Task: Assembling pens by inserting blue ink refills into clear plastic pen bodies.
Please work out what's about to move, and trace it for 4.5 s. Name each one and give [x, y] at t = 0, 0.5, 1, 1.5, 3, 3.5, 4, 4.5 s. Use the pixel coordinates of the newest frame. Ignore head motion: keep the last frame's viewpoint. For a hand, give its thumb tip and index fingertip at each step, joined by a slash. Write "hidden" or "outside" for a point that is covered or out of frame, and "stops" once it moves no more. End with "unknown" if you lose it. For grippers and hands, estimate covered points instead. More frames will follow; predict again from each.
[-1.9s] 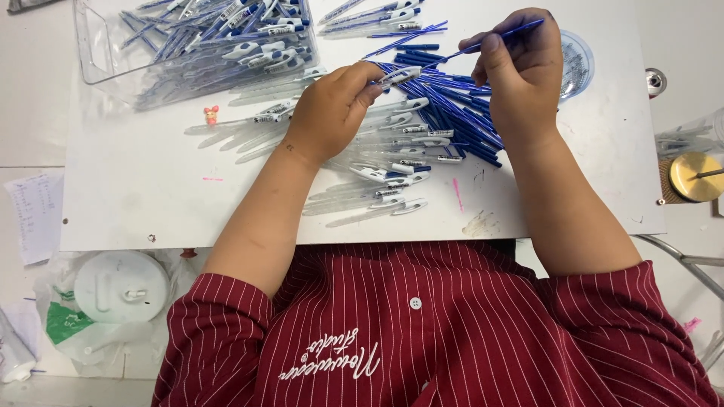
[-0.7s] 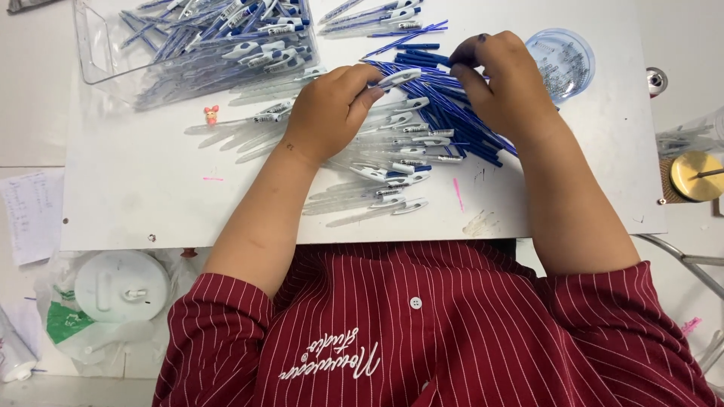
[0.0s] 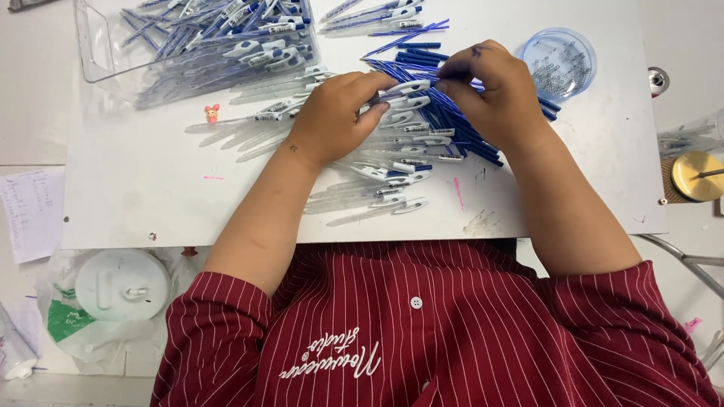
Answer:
left hand: [386, 105]/[395, 85] [390, 105]/[394, 83] [388, 105]/[391, 90] [389, 108]/[393, 92] [197, 50]/[214, 18] [222, 20]/[225, 41] [383, 105]/[382, 61] [392, 93]/[381, 51]
right hand: [439, 83]/[439, 74] [444, 76]/[443, 57] [438, 83]/[437, 78] [445, 81]/[442, 91] [500, 28]/[488, 48] [506, 19]/[515, 58] [442, 74]/[446, 35] [418, 65]/[430, 12]

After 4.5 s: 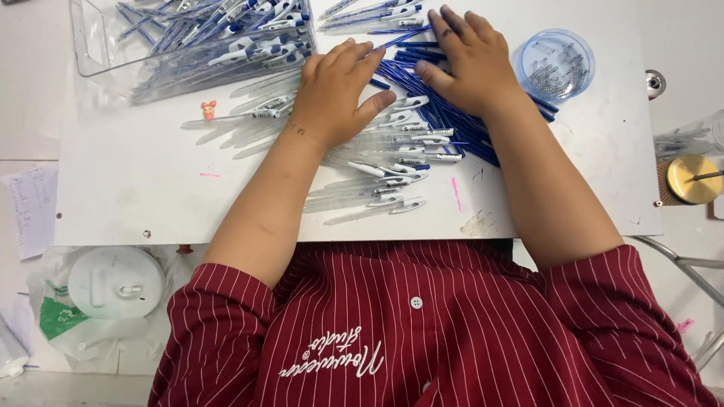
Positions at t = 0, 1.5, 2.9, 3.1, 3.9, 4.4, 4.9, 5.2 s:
bunch of assembled pens: [373, 15] [404, 5] hidden hidden hidden hidden hidden hidden
clear pen body with white clip: hidden hidden hidden hidden [331, 34] [386, 61] [393, 67] [394, 71]
small bunch of blue refills and plungers: [414, 45] [415, 79] [451, 75] stops
left hand: [394, 93]/[383, 50] [375, 23]/[382, 15] unknown
right hand: [420, 66]/[433, 12] [424, 76]/[407, 66] [433, 70]/[431, 54] [436, 71]/[430, 58] [551, 35]/[551, 33] [537, 58]/[545, 55] [549, 60]/[538, 45] [541, 68]/[546, 72]

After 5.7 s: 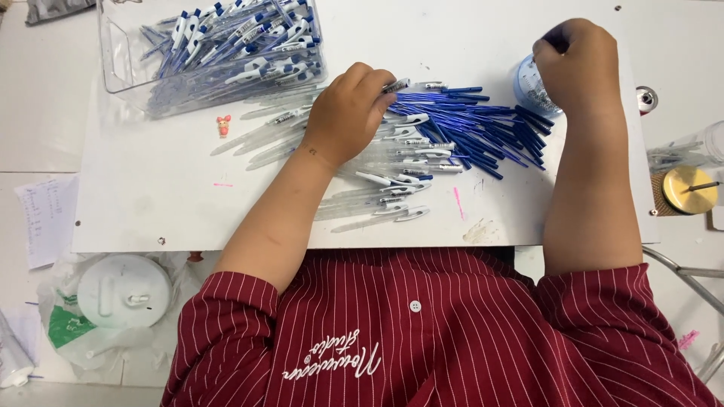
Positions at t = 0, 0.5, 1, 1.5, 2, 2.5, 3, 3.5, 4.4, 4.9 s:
clear pen body with white clip: [395, 86] [410, 91] [409, 92] [407, 91] [407, 94] [390, 80] [396, 84] [398, 88] [377, 65] [398, 77]
blue ink refill: hidden hidden hidden hidden hidden hidden [427, 81] [420, 85] [394, 55] [418, 72]
left hand: [391, 96]/[390, 86] [400, 101]/[403, 93] [400, 102]/[402, 93] [399, 100]/[400, 93] [400, 104]/[400, 93] [389, 90]/[385, 79] [391, 93]/[392, 83] [393, 97]/[394, 85] [371, 80]/[375, 55] [388, 91]/[397, 71]
right hand: [544, 46]/[536, 53] [444, 83]/[438, 79] [443, 81]/[439, 77] [443, 82]/[438, 78] [431, 92]/[425, 86] [432, 106]/[430, 97] [435, 87]/[430, 82] [437, 88]/[427, 83] [446, 102]/[443, 91] [441, 112]/[442, 100]

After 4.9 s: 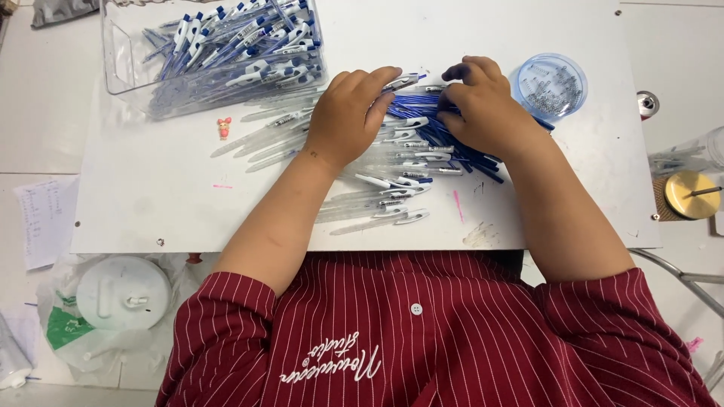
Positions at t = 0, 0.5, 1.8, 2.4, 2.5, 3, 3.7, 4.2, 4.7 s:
clear pen body with white clip: [399, 81] [397, 81] [407, 98] [410, 108] [411, 106] [406, 97] [316, 31] hidden hidden
short blue pen plunger: hidden [440, 79] [433, 95] [432, 95] [432, 95] [431, 94] [337, 28] hidden hidden
clear pen body with white clip: hidden hidden hidden hidden hidden hidden [331, 92] [346, 87] [360, 83]
left hand: [389, 95]/[398, 75] [389, 95]/[393, 74] [395, 112]/[407, 81] [398, 122]/[410, 90] [399, 120]/[411, 85] [397, 110]/[403, 73] [297, 44]/[308, 23] [351, 91]/[343, 81] [359, 90]/[353, 86]
right hand: [442, 116]/[443, 104] [451, 86]/[441, 72] [436, 100]/[432, 85] [430, 112]/[422, 94] [428, 110]/[422, 87] [438, 94]/[437, 89] [472, 60]/[464, 53] [486, 51]/[489, 48] [537, 64]/[543, 62]

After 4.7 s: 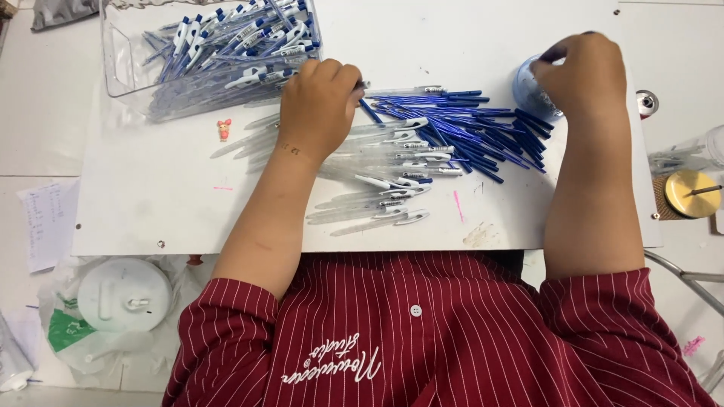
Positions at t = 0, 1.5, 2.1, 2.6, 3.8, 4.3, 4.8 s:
clear pen body with white clip: [360, 85] [378, 81] [383, 90] [384, 92] [393, 96] [387, 90] [395, 88]
left hand: [358, 91]/[353, 88] [377, 87]/[382, 72] [380, 95]/[387, 83] [385, 97]/[391, 83] [393, 105]/[400, 89] [377, 100]/[394, 79] [384, 98]/[402, 74]
right hand: [536, 64]/[542, 63] [521, 56]/[503, 54] [491, 87]/[495, 82] [476, 82]/[474, 78] [446, 88]/[450, 81] [447, 118]/[443, 108] [449, 86]/[445, 83]

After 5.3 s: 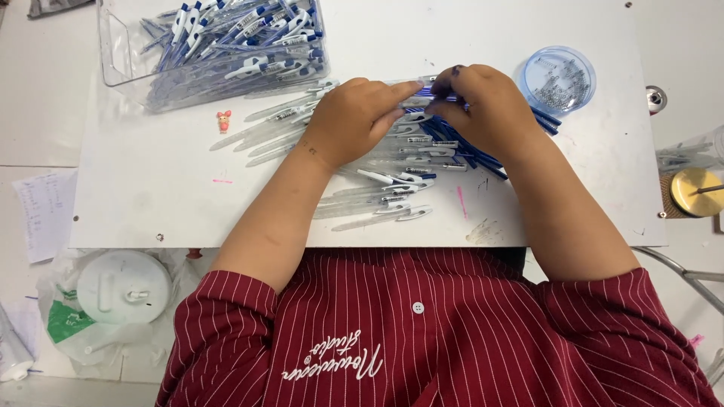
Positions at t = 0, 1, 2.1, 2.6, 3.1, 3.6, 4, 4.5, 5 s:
clear pen body with white clip: [412, 102] [382, 59] [398, 77] [397, 80] [411, 89] [406, 83] [410, 90] [403, 72] hidden
short blue pen plunger: hidden [464, 83] [442, 74] [445, 68] [440, 86] [436, 77] [439, 87] [427, 68] hidden
left hand: [398, 112]/[418, 89] [377, 73]/[374, 57] [394, 88]/[392, 75] [395, 90]/[392, 75] [402, 102]/[400, 87] [400, 96]/[396, 81] [403, 104]/[398, 90] [389, 77]/[386, 64] [295, 48]/[310, 18]
right hand: [430, 112]/[437, 91] [490, 63]/[491, 49] [454, 78]/[451, 67] [462, 67]/[458, 58] [439, 90]/[438, 80] [449, 80]/[448, 78] [441, 89]/[441, 84] [449, 76]/[446, 64] [495, 40]/[494, 32]

